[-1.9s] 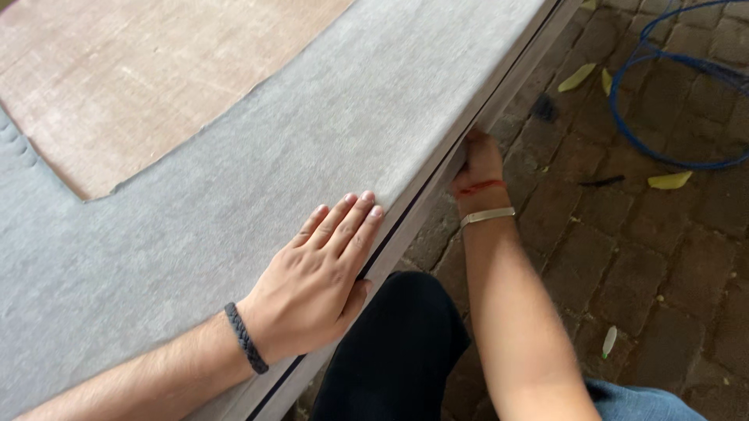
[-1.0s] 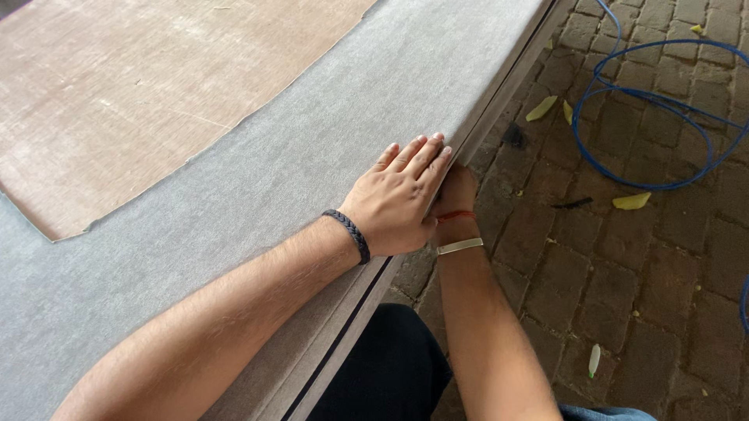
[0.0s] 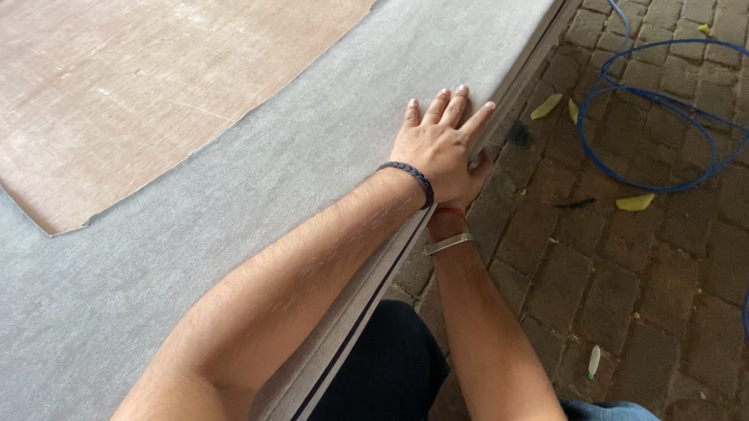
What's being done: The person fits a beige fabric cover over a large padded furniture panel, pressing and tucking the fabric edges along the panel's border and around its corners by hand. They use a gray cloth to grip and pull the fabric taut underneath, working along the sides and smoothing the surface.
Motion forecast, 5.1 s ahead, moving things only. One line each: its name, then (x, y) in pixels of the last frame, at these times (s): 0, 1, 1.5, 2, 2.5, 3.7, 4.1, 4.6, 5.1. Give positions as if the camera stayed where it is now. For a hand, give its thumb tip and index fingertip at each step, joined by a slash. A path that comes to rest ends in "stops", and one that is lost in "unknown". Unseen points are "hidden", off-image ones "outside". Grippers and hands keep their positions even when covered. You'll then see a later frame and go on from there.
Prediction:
beige-gray fabric cover: (281, 175) (319, 137) (335, 188) (316, 228) (274, 277) (277, 274) (275, 270) (260, 305) (278, 287)
left hand: (488, 158)/(494, 103) (459, 172)/(458, 158) (332, 110)/(299, 111) (320, 100)/(296, 103) (355, 148)/(344, 106) (353, 179)/(355, 133) (353, 178)/(355, 132) (369, 165)/(367, 122) (358, 180)/(359, 132)
right hand: (483, 148)/(461, 118) (418, 94)/(423, 80) (417, 108)/(432, 72) (405, 151)/(399, 115) (359, 245)/(341, 201) (362, 233)/(361, 177) (360, 228)/(370, 168) (373, 189)/(393, 131) (361, 232)/(371, 169)

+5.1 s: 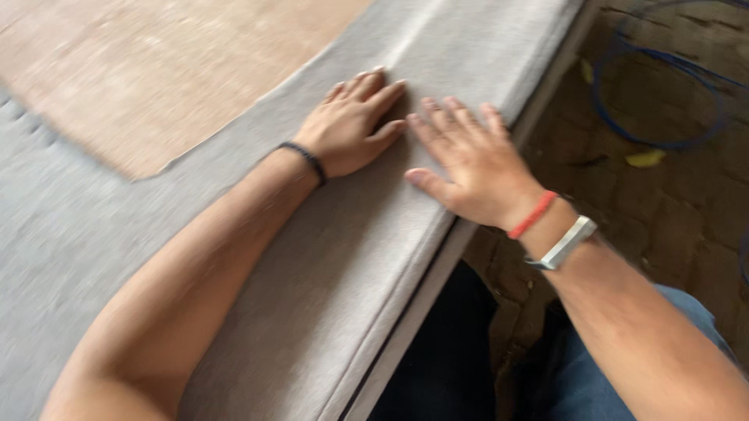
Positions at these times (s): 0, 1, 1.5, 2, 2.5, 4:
beige-gray fabric cover: (328, 234) (426, 75) (426, 70) (416, 64) (412, 75) (408, 78)
left hand: (403, 125)/(399, 78) (406, 173)/(401, 110) (414, 169)/(407, 107) (418, 168)/(411, 105) (425, 164)/(418, 105) (415, 166)/(407, 106)
right hand: (412, 175)/(415, 114) (419, 166)/(423, 115) (420, 169)/(425, 124) (436, 149)/(442, 105) (450, 136)/(463, 89) (454, 126)/(453, 90)

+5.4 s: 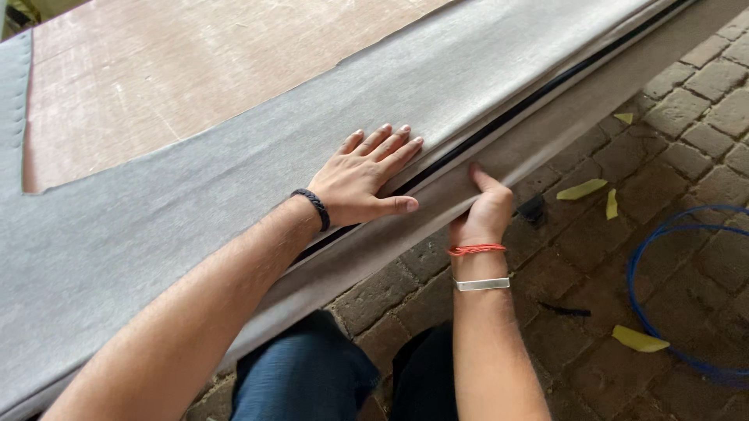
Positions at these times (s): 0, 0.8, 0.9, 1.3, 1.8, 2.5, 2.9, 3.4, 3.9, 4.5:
beige-gray fabric cover: (281, 170) (327, 150) (337, 149) (337, 148) (336, 151) (346, 155) (348, 147) (346, 148) (345, 148) (357, 140)
left hand: (417, 211)/(419, 141) (468, 201)/(476, 134) (470, 201)/(480, 140) (474, 195)/(474, 136) (473, 201)/(484, 147) (473, 221)/(499, 164) (515, 181)/(517, 117) (525, 172)/(522, 112) (525, 170)/(523, 114) (550, 152)/(544, 94)
right hand: (478, 163)/(471, 158) (493, 137)/(480, 137) (493, 136)/(479, 137) (496, 144)/(489, 142) (498, 148)/(483, 150) (501, 155)/(481, 154) (502, 161)/(483, 149) (568, 121)/(562, 115) (554, 101)/(553, 102) (554, 102)/(539, 106)

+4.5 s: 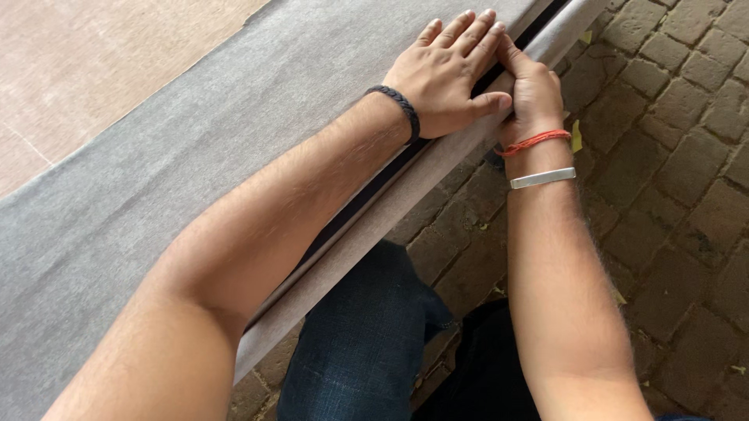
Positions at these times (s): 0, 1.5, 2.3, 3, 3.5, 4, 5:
beige-gray fabric cover: (281, 111) (379, 29) (413, 16) (409, 19) (388, 38) (317, 86) (283, 111)
left hand: (510, 97)/(496, 21) (543, 56)/outside (545, 43)/outside (525, 52)/outside (533, 47)/outside (455, 122)/(487, 36) (468, 94)/(501, 22)
right hand: (509, 31)/(491, 37) outside (591, 21)/(572, 37) (598, 22)/(553, 7) (544, 35)/(520, 39) (549, 25)/(530, 38) (473, 95)/(468, 77)

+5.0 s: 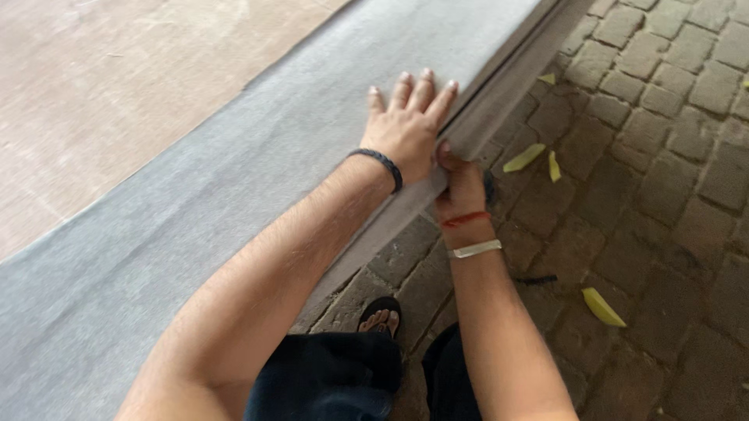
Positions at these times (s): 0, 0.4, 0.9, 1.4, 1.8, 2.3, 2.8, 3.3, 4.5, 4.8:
beige-gray fabric cover: (275, 164) (211, 205) (181, 237) (160, 256) (107, 303) (89, 321) (128, 279) (97, 305) outside outside
left hand: (440, 141)/(461, 81) (358, 226)/(375, 172) (359, 217)/(371, 162) (311, 269)/(300, 185) (280, 296)/(252, 218) (283, 296)/(250, 217) (279, 300)/(253, 218) (279, 294)/(249, 214) (80, 351)/(21, 316) (96, 344)/(46, 302)
right hand: (444, 141)/(440, 126) (453, 134)/(444, 125) (361, 213)/(370, 185) (363, 211)/(366, 186) (321, 253)/(324, 229) (278, 286)/(285, 248) (366, 202)/(365, 185) (368, 178)/(388, 143) (79, 392)/(46, 339) (119, 356)/(83, 306)

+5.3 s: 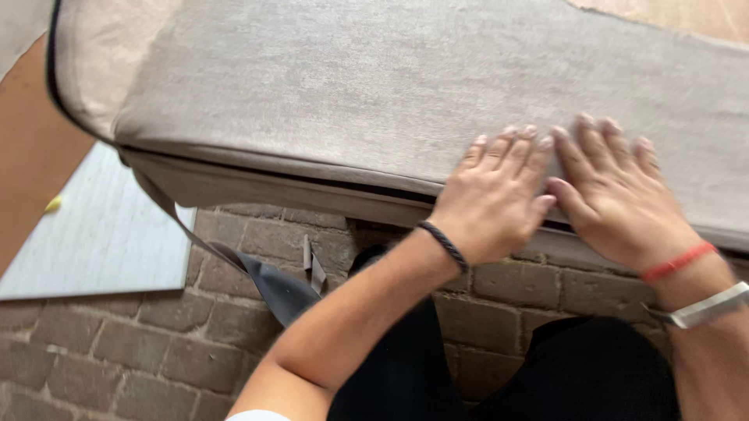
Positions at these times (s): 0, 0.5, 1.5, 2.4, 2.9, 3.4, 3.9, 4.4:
beige-gray fabric cover: (386, 99) (377, 120) (381, 115) (343, 87) (296, 82) (297, 79) (279, 64) (292, 65)
left hand: (549, 196)/(545, 136) (403, 249)/(410, 224) (439, 252)/(439, 233) (309, 182)/(310, 179) (182, 165)/(198, 150) (203, 156)/(203, 150) (151, 156)/(138, 155) (188, 147)/(183, 144)
right hand: (563, 179)/(569, 129) (440, 179)/(454, 131) (281, 176)/(277, 136) (218, 170)/(167, 161) (212, 164)/(167, 158) (202, 159)/(159, 149) (193, 158)/(159, 143) (194, 156)/(165, 141)

